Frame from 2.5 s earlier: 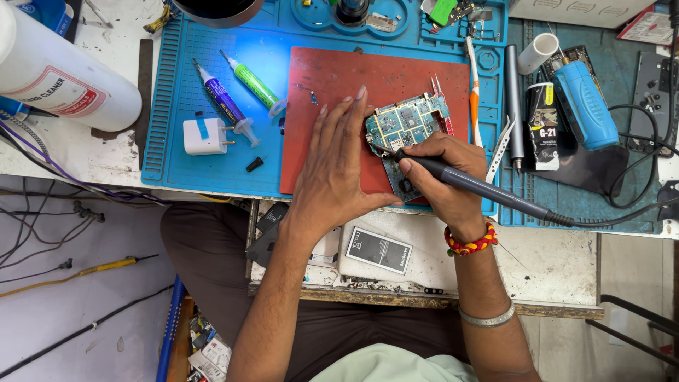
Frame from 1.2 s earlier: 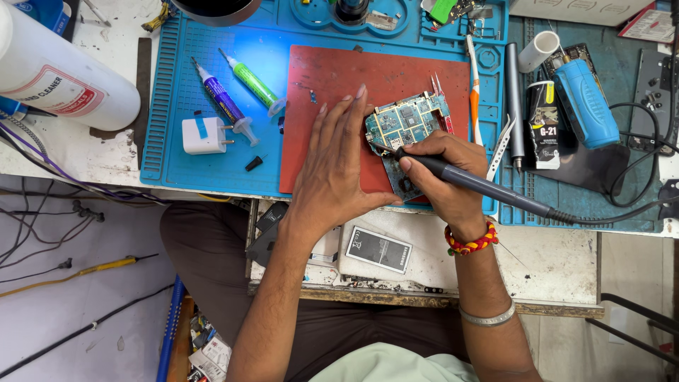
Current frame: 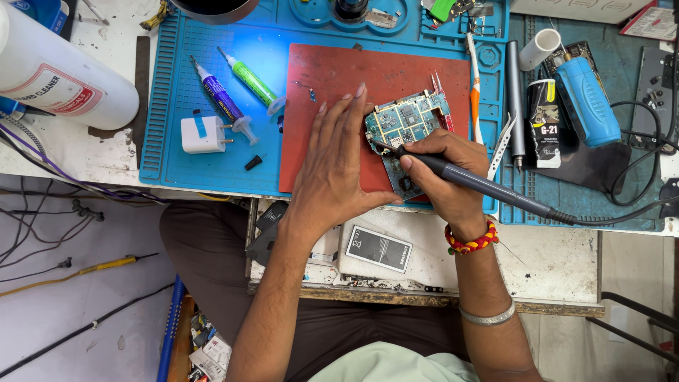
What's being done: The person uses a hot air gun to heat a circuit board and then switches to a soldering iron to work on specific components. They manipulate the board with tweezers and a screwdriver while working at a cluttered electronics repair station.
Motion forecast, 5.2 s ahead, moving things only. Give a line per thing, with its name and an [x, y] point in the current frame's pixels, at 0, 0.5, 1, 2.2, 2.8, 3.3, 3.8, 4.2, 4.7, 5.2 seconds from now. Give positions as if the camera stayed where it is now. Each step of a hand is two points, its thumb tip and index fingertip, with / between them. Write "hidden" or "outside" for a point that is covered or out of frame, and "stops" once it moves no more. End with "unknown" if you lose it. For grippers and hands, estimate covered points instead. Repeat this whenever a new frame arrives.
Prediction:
left hand: [401, 205]/[355, 88] [401, 204]/[357, 89] [401, 205]/[357, 90] [401, 207]/[357, 90] [401, 207]/[357, 90] [401, 208]/[355, 91] [371, 175]/[350, 145] stops

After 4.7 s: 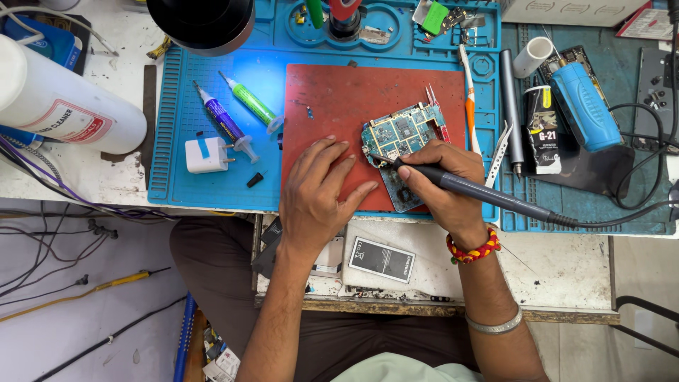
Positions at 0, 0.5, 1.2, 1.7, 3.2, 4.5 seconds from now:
right hand: [400, 168]/[405, 159] [400, 167]/[404, 159] [399, 170]/[402, 160] [398, 171]/[401, 161] [415, 160]/[421, 153] [399, 162]/[404, 152]

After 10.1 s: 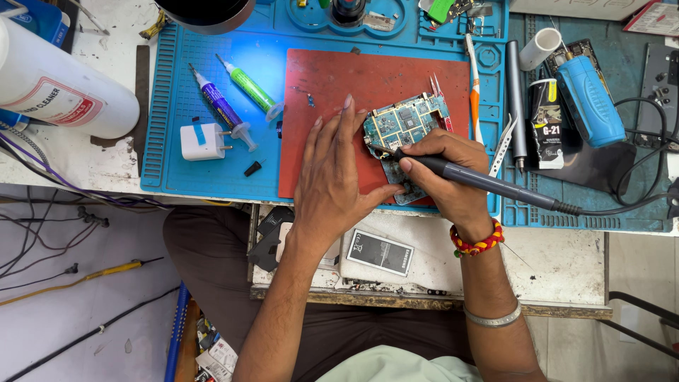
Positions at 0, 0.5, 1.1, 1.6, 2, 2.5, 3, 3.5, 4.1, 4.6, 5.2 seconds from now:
dark grey soldering iron: [468, 177] [470, 177] [473, 175] [481, 175] [480, 176] [478, 179] [480, 178] [480, 179] [476, 180] [477, 179] [482, 180]
right hand: [403, 160]/[406, 149] [403, 160]/[409, 149] [407, 158]/[412, 149] [416, 156]/[420, 151] stops

